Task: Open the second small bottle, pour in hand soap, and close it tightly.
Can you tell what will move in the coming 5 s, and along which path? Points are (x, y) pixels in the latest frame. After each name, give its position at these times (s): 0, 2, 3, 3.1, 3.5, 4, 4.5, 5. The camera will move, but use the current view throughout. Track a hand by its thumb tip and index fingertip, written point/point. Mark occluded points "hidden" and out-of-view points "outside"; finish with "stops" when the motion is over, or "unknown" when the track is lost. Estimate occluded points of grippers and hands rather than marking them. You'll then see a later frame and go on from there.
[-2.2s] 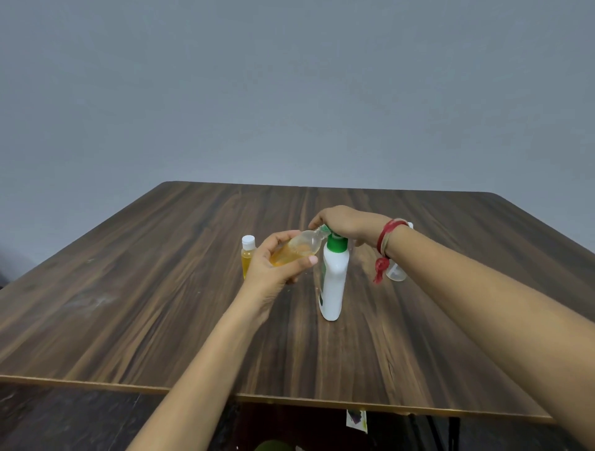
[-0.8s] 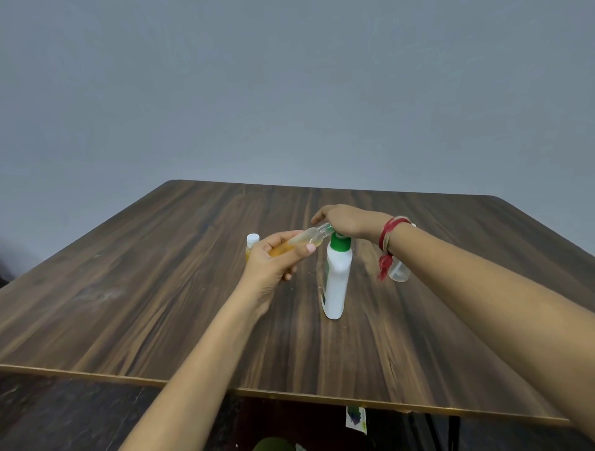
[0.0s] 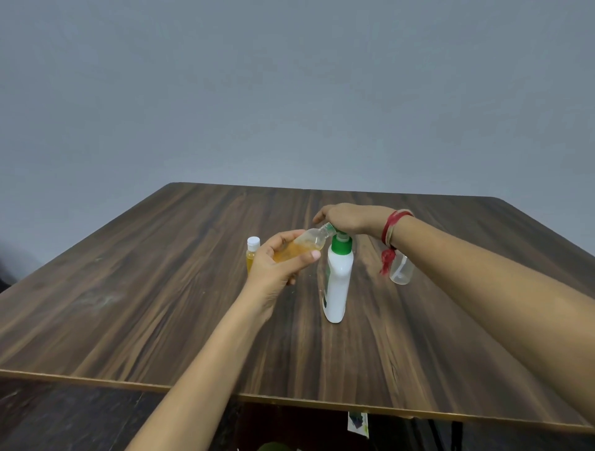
small clear oval bottle: (301, 245) (303, 249) (309, 253) (309, 252) (296, 255) (223, 275) (207, 301) (259, 299)
green bottle cap: hidden hidden (245, 314) (245, 314) (245, 314) (245, 314) (246, 313) (294, 249)
left hand: (316, 252)/(307, 234) (321, 257)/(308, 235) (327, 260)/(318, 253) (328, 258)/(319, 251) (314, 260)/(305, 253) (235, 284)/(239, 279) (212, 310)/(215, 297) (266, 314)/(265, 291)
right hand: (341, 227)/(326, 229) (333, 229)/(322, 228) (331, 224)/(326, 225) (331, 222)/(326, 223) (322, 204)/(323, 215) (339, 180)/(327, 180) (233, 322)/(236, 297) (284, 255)/(290, 221)

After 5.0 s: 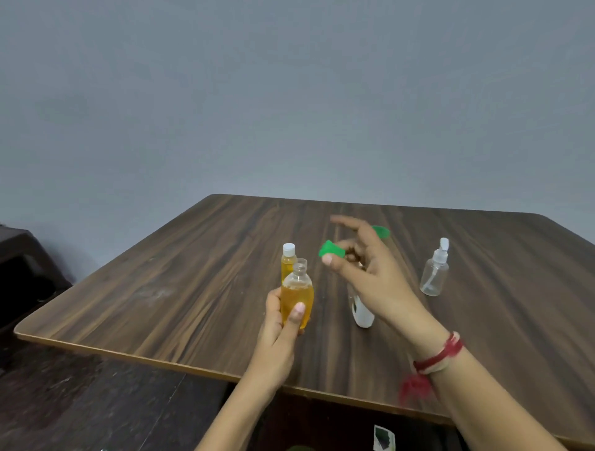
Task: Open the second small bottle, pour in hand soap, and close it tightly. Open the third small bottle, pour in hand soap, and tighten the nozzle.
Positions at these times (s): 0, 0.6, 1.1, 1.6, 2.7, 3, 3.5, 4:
small clear oval bottle: (297, 296) (336, 305) (332, 299) (322, 297) (333, 294) (323, 290) (321, 289) (313, 284)
green bottle cap: (332, 250) (348, 269) (342, 264) (329, 266) (337, 261) (327, 257) (329, 259) (318, 257)
left hand: (305, 308)/(302, 291) (345, 313)/(340, 289) (340, 305)/(337, 281) (327, 305)/(324, 281) (338, 299)/(337, 280) (330, 292)/(328, 269) (325, 296)/(321, 283) (319, 286)/(309, 285)
right hand: (322, 256)/(329, 226) (343, 275)/(342, 250) (327, 279)/(335, 242) (330, 284)/(315, 262) (339, 272)/(323, 262) (320, 271)/(322, 240) (315, 270)/(316, 257) (343, 258)/(351, 215)

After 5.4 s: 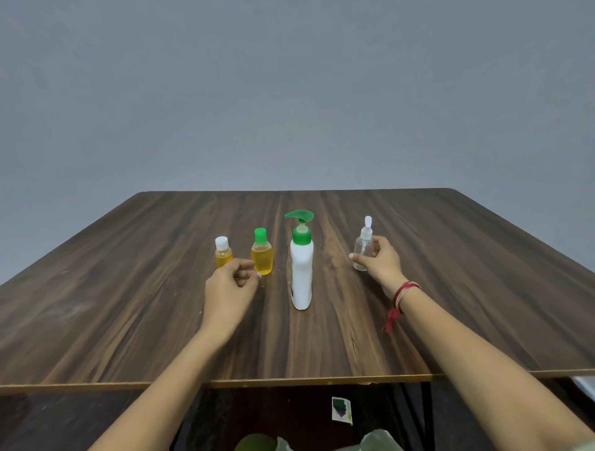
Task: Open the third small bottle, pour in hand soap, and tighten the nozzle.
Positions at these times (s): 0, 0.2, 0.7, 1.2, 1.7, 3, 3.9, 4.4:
small clear round bottle: (363, 254) (359, 257) (255, 326) (231, 319) (231, 317) (262, 305) (261, 286) (252, 268)
white pump nozzle with tube: (367, 230) (366, 231) (276, 269) (233, 270) (240, 270) (221, 285) (214, 299) (214, 299)
left hand: (255, 273)/(256, 264) (258, 270)/(259, 260) (276, 269)/(291, 254) (270, 269)/(247, 262) (276, 276)/(258, 252) (223, 295)/(222, 286) (283, 313)/(273, 275) (267, 275)/(275, 257)
right hand: (352, 254)/(367, 240) (352, 254)/(365, 244) (266, 322)/(268, 305) (246, 307)/(240, 280) (248, 311)/(238, 288) (263, 312)/(280, 286) (265, 299)/(278, 272) (337, 153)/(330, 171)

